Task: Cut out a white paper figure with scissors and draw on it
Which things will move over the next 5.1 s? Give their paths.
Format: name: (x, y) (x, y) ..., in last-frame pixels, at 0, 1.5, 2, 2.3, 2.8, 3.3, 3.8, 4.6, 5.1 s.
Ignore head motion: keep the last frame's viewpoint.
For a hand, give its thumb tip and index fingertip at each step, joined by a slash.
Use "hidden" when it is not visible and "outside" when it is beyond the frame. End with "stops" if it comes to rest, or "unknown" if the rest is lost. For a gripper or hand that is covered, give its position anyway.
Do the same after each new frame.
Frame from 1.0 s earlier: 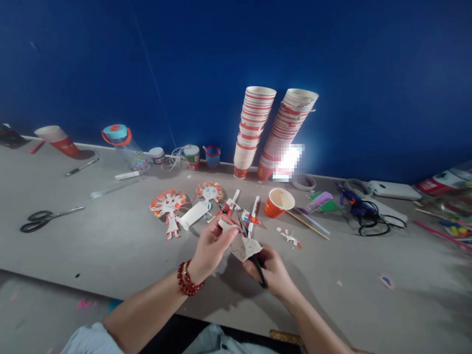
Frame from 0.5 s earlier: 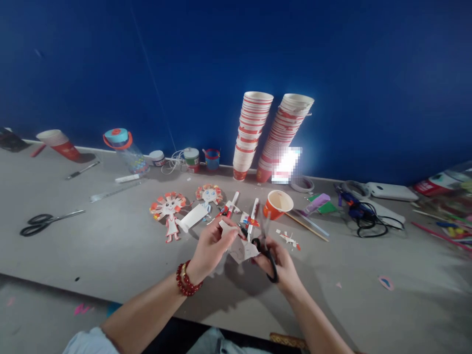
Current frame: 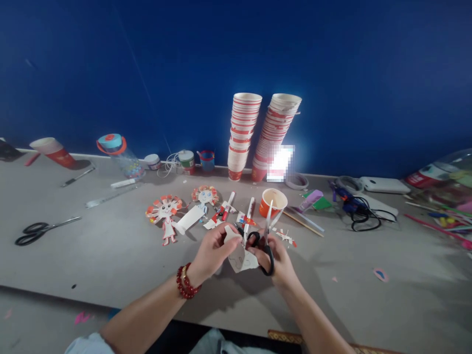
black-handled scissors: (265, 242) (272, 238) (273, 242) (274, 242) (275, 242) (265, 249) (244, 257) stops
white paper piece with drawn figure: (240, 253) (248, 253) (247, 243) (247, 241) (247, 240) (240, 225) stops
left hand: (241, 237)/(237, 241) (239, 236)/(235, 244) (235, 231)/(232, 240) (230, 226)/(233, 238) (238, 238)/(233, 248) (228, 226)/(226, 239) (228, 226)/(227, 238) (227, 230)/(225, 244) (227, 230)/(229, 243)
right hand: (245, 251)/(251, 244) (255, 244)/(258, 246) (251, 251)/(259, 242) (253, 249)/(261, 240) (253, 248)/(262, 240) (255, 253)/(254, 257) (231, 268)/(238, 270) (226, 261)/(232, 262) (228, 260)/(233, 264)

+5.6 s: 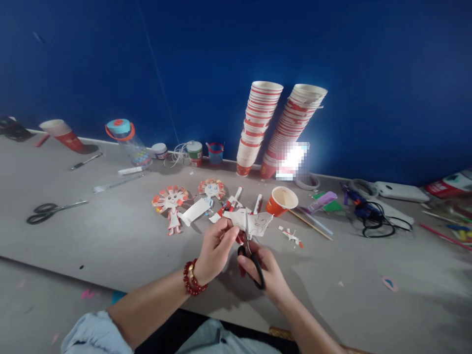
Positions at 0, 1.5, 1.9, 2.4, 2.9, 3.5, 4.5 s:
right hand: (236, 255)/(240, 263) (240, 258)/(250, 263) (240, 259)/(251, 265) (239, 259)/(249, 264) (239, 258)/(249, 266) (239, 259)/(249, 265) (239, 258)/(245, 262)

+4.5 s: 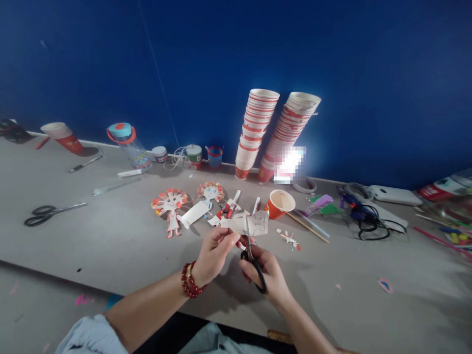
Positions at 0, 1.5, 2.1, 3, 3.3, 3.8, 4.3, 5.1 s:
right hand: (237, 260)/(243, 264) (238, 261)/(247, 268) (238, 261)/(250, 269) (238, 262)/(249, 270) (239, 262)/(249, 271) (238, 263)/(251, 271) (238, 263)/(249, 270) (240, 260)/(239, 262)

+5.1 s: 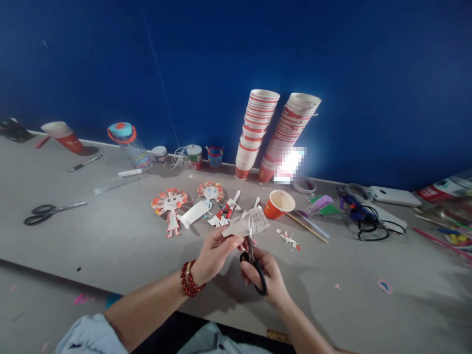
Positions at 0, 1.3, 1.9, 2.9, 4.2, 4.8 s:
left hand: (242, 237)/(246, 244) (242, 238)/(245, 244) (236, 232)/(239, 242) stops
right hand: (240, 260)/(238, 261) (239, 258)/(235, 258) (237, 261)/(247, 272) stops

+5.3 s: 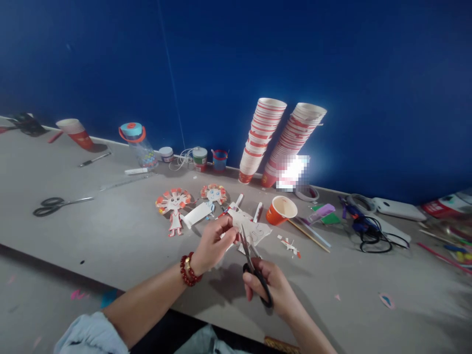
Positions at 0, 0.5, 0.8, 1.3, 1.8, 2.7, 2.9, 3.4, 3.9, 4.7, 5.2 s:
black-handled scissors: (251, 267) (256, 266) (256, 266) (255, 264) (254, 266) (255, 258) (256, 257) (256, 259) (254, 257) (255, 259) (256, 263)
white paper piece with drawn figure: (250, 229) (253, 233) (253, 231) (254, 229) (253, 231) (257, 237) (257, 237) (256, 234) (254, 232) (258, 234) (255, 230)
left hand: (236, 228)/(236, 238) (241, 229)/(238, 240) (242, 230)/(237, 240) (243, 229)/(242, 239) (241, 229)/(239, 241) (243, 236)/(239, 245) (244, 235)/(240, 246) (244, 231)/(240, 245) (244, 229)/(241, 234) (245, 229)/(242, 237) (241, 228)/(237, 238)
right hand: (241, 271)/(249, 284) (248, 274)/(256, 285) (250, 272)/(256, 287) (245, 271)/(254, 282) (247, 271)/(253, 283) (251, 264)/(258, 282) (252, 264)/(256, 285) (253, 267)/(258, 283) (241, 265)/(260, 271) (253, 264)/(253, 279) (254, 270)/(256, 283)

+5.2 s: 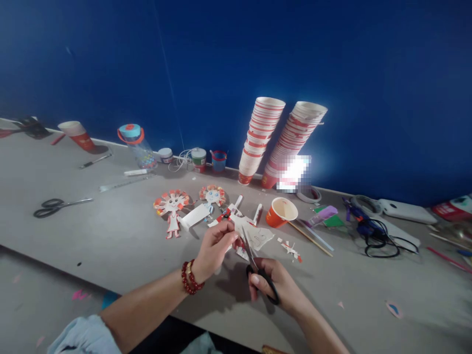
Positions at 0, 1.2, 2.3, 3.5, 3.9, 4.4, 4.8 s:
white paper piece with drawn figure: (253, 233) (243, 227) (246, 234) stops
left hand: (238, 231)/(235, 241) (228, 226)/(221, 235) (233, 230)/(230, 238) (234, 230)/(231, 238) (234, 231)/(230, 241) stops
right hand: (251, 275)/(254, 289) (260, 282)/(263, 297) (254, 279)/(260, 294) (252, 279)/(263, 291) (247, 281)/(262, 289) stops

